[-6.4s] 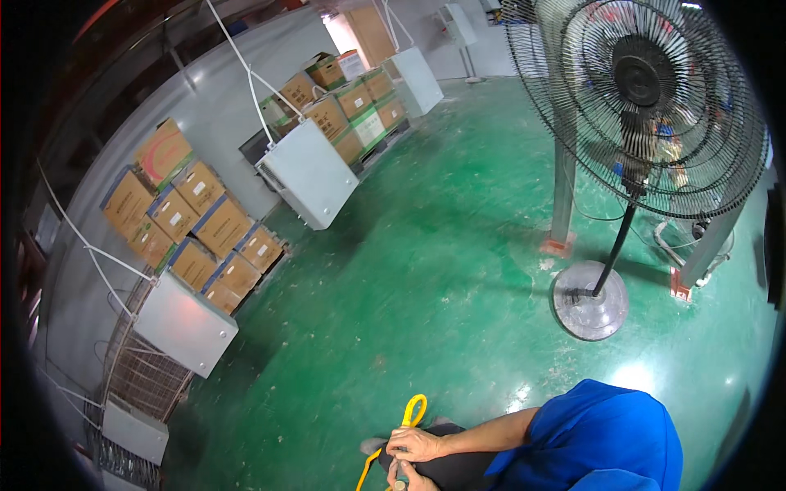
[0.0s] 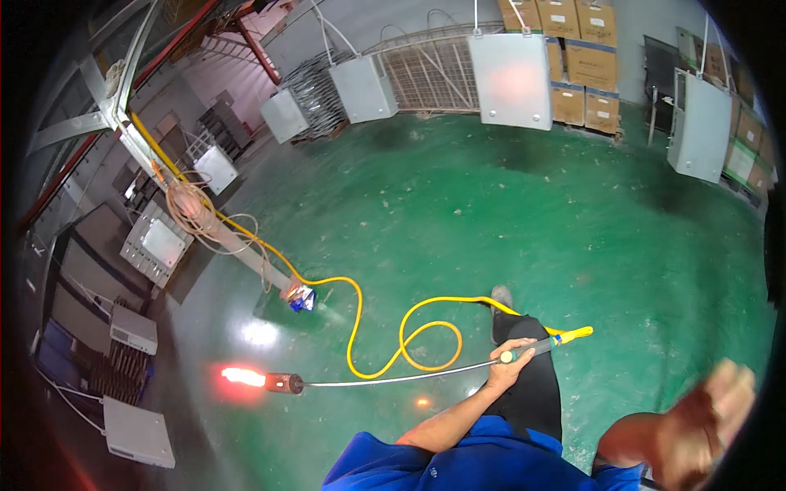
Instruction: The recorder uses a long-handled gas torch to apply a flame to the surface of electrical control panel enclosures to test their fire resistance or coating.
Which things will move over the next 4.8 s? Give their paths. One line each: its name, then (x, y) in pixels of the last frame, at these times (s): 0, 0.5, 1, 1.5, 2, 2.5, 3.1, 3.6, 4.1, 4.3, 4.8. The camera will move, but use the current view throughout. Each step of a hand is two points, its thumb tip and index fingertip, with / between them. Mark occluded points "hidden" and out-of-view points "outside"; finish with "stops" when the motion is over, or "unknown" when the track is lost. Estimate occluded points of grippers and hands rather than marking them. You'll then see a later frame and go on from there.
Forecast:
long-handled gas torch with yellow hose: (506, 357) (497, 360) (496, 359) (489, 360) stops
left hand: (530, 351)/(526, 345) (527, 358)/(522, 349) (526, 359)/(520, 352) (517, 357)/(513, 351) (524, 357)/(519, 348) (517, 359)/(514, 352) stops
right hand: (695, 445)/(724, 383) (531, 345)/(533, 339) (531, 346)/(530, 343) stops

